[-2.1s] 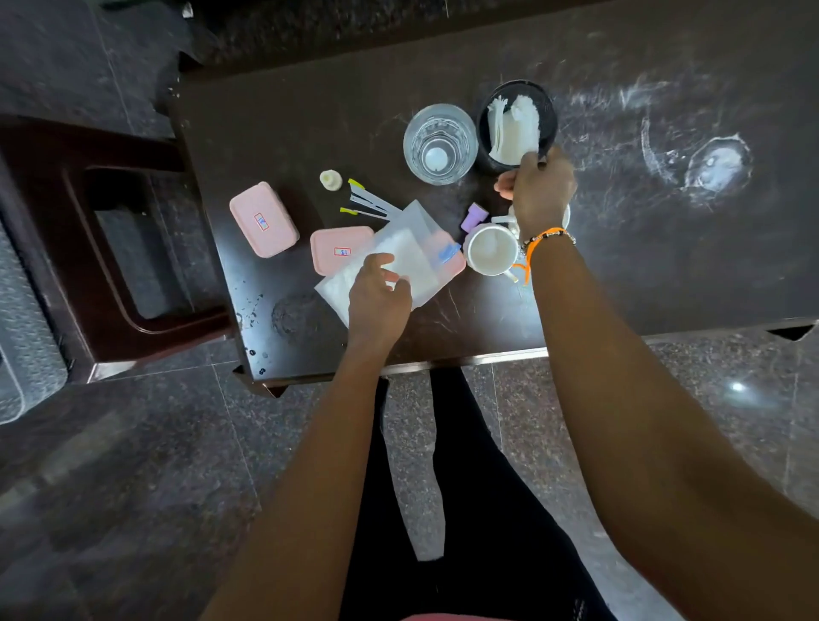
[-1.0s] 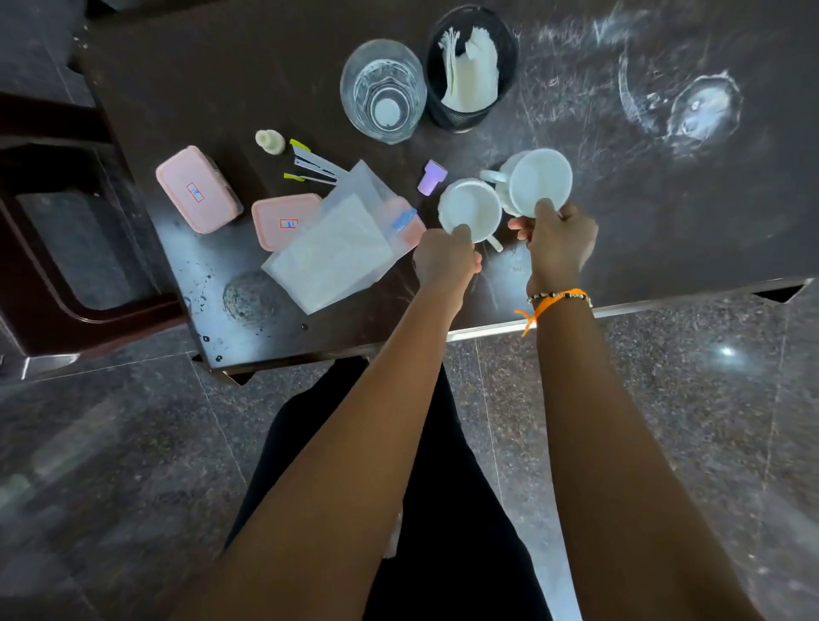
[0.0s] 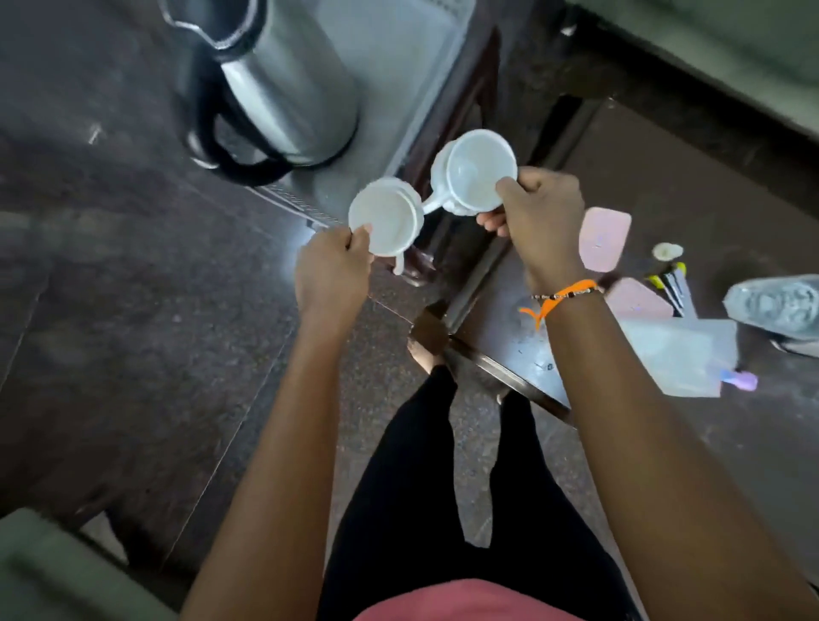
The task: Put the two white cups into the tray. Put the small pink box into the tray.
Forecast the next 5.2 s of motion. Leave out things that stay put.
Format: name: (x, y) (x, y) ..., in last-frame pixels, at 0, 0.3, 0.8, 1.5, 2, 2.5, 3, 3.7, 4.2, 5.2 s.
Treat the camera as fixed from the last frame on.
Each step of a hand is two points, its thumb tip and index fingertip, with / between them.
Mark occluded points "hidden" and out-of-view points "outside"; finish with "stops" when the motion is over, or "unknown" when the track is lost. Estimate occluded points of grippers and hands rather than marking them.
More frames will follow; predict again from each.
white cup: (385, 218) (303, 166) (334, 178) (320, 170) stops
white cup: (476, 172) (356, 103) (355, 129) (372, 130) stops
small pink box: (712, 377) (712, 377) (712, 377) (712, 377) (712, 377) (712, 377) (712, 377) (750, 408) (596, 344) (427, 182)
small pink box: (637, 301) (637, 301) (637, 301) (637, 301) (637, 301) (637, 301) (637, 301) (637, 301) (637, 301) (529, 209)
small purple clip: (743, 380) (743, 380) (743, 380) (743, 380) (743, 380) (699, 386) (728, 406) (783, 456) (673, 336) (657, 314)
translucent plastic bag with white contents: (682, 356) (682, 356) (682, 356) (682, 356) (659, 345) (695, 360) stops
left hand: (361, 220)/(365, 259) (269, 160)/(264, 176) (308, 171)/(300, 180) (473, 265)/(465, 278) (611, 333)/(601, 342) (631, 413)/(651, 434) (661, 407)/(674, 428) (719, 394)/(703, 391) (591, 349)/(563, 343) (405, 204)/(394, 207)
right hand: (502, 192)/(481, 202) (389, 112)/(382, 130) (381, 114)/(389, 126) (560, 296)/(549, 290) (633, 399)/(677, 403) (682, 384)/(685, 373) (717, 390)/(728, 399) (778, 430)/(794, 441) (683, 338)/(675, 333) (569, 223)/(572, 207)

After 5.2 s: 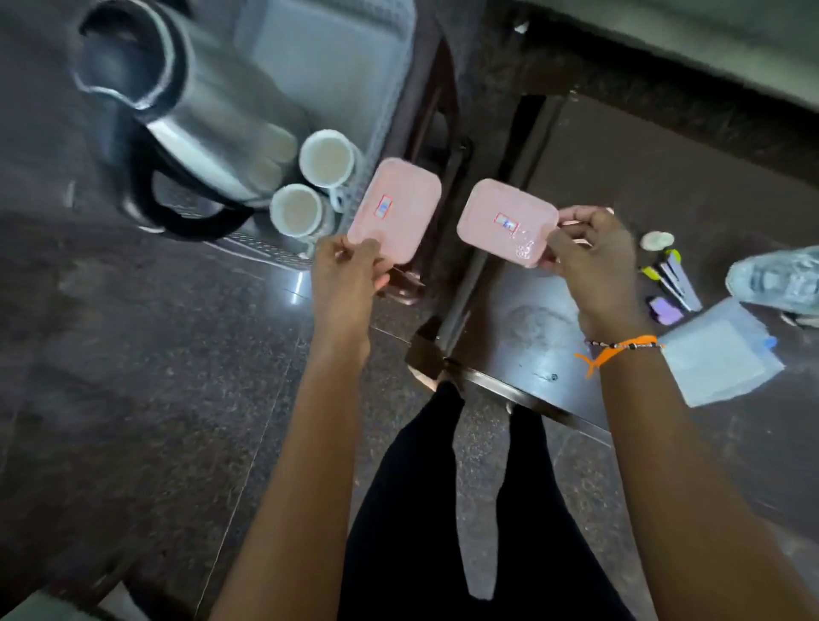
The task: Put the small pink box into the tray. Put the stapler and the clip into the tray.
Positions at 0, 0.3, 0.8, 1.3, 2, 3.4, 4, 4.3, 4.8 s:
small pink box: (394, 211) (337, 93) (349, 69) (332, 86) (342, 93) (357, 123) stops
small pink box: (508, 223) (416, 171) (414, 150) (362, 50) (367, 54) (353, 80) stops
small pink box: (580, 234) (580, 234) (580, 234) (580, 234) (580, 234) (580, 234) (590, 241) (566, 259) (411, 209)
bunch of yellow-tipped sachets: (674, 280) (674, 280) (674, 280) (674, 280) (674, 280) (674, 280) (664, 267) (646, 267) (491, 202)
left hand: (375, 238)/(362, 243) (318, 124)/(311, 131) (325, 94)/(304, 80) (328, 117)/(331, 102) (328, 106)/(327, 109) (561, 273)/(546, 272) (571, 268)/(569, 265) (541, 291)/(541, 288) (392, 248)/(387, 240)
right hand: (552, 232)/(554, 215) (454, 180)/(453, 159) (445, 166)/(449, 147) (385, 70)/(383, 51) (381, 88)/(388, 83) (669, 289)/(668, 276) (685, 290)/(689, 267) (666, 296)/(669, 266) (503, 228)/(500, 200)

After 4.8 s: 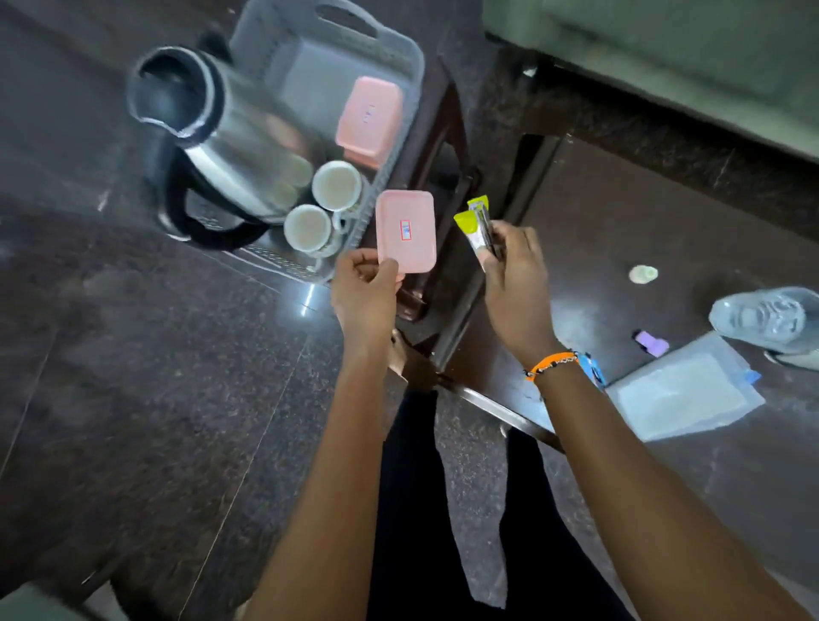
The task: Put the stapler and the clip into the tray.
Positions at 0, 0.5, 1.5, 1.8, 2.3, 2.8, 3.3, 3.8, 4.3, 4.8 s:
small pink box: (406, 230) (310, 44) (323, 62) (306, 78) (309, 94) stops
blue stapler: (591, 370) (591, 370) (591, 370) (591, 370) (591, 370) (591, 370) (587, 363) (575, 347) (441, 236) (331, 146)
small purple clip: (653, 343) (653, 343) (653, 343) (653, 343) (653, 343) (653, 343) (638, 336) (628, 335) (502, 246) (381, 78)
bunch of yellow-tipped sachets: (477, 228) (405, 139) (366, 52) (342, 70) stops
left hand: (387, 265)/(382, 257) (289, 71)/(302, 63) (309, 71)/(315, 57) (316, 93)/(321, 90) (365, 113)/(387, 105) (527, 336)/(548, 341) (595, 380)/(595, 362) (579, 346)/(594, 345) (457, 245)/(462, 221) (316, 154)/(326, 121)
right hand: (486, 252)/(485, 227) (397, 150)/(404, 130) (380, 57)/(383, 51) (390, 47)/(383, 38) (417, 115)/(412, 107) (603, 345)/(594, 337) (626, 353)/(627, 340) (641, 349)/(624, 331) (498, 254)/(508, 247) (371, 70)/(372, 73)

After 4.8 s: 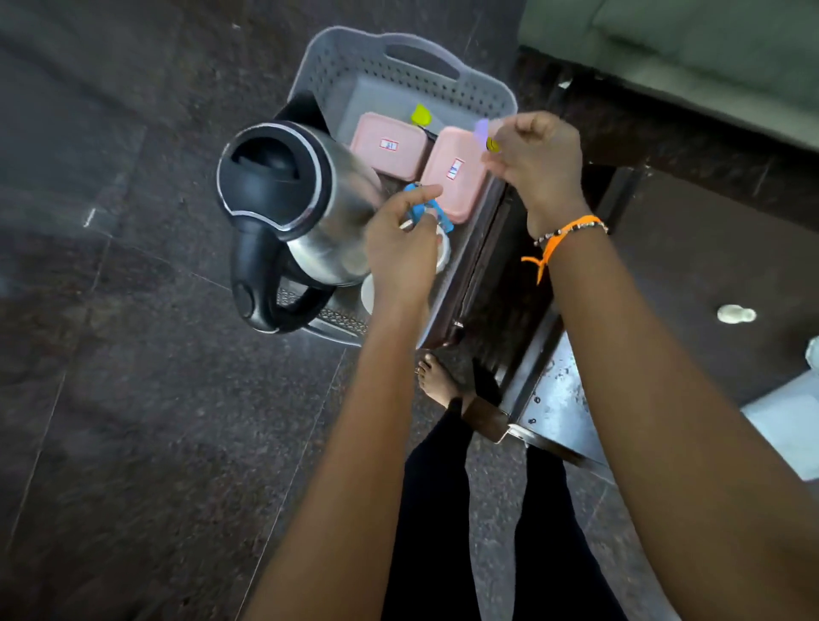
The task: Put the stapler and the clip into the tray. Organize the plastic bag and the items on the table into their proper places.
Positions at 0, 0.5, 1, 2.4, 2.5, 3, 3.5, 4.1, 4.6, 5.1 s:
blue stapler: (427, 209) (457, 151) (454, 104) (439, 111) stops
small white bottle: (736, 314) (736, 314) (736, 314) (686, 312) (659, 287) (456, 124) (389, 111) (389, 111) hidden hidden
translucent plastic bag with white contents: (787, 425) (787, 425) (787, 425) (787, 425) (787, 425) (787, 425) (787, 425) (787, 425) (765, 425) (719, 418)
left hand: (427, 227)/(442, 193) (448, 168)/(433, 150) (436, 167)/(448, 135) (658, 298)/(682, 291) (619, 282)/(643, 272) (440, 214)/(446, 187) (429, 217)/(436, 193) (629, 358)/(655, 355) (744, 443)/(745, 444) (759, 433)/(721, 396)
right hand: (487, 131)/(490, 136) (464, 154)/(463, 139) (462, 90)/(454, 74) (706, 320)/(694, 303) (680, 295)/(673, 278) (466, 134)/(464, 122) (438, 116)/(429, 110) (714, 371)/(696, 356) (790, 442)/(795, 447) (791, 435)/(772, 420)

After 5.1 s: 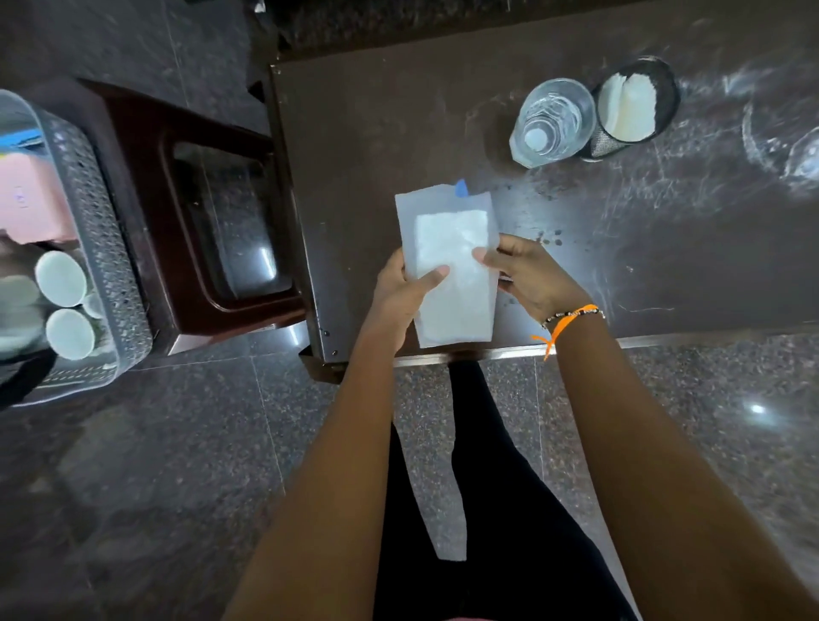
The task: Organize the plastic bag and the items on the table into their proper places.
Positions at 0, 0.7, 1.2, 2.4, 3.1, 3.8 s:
translucent plastic bag with white contents: (449, 265) (225, 279) outside outside outside hidden
left hand: (448, 267)/(425, 248) (128, 278)/(136, 264) outside (34, 249)/(38, 229) (452, 242)/(462, 224) (558, 176)/(526, 143)
right hand: (475, 251)/(465, 245) (245, 292)/(231, 260) (5, 158)/outside (37, 201)/(31, 193) (514, 225)/(510, 215) (667, 130)/(658, 99)

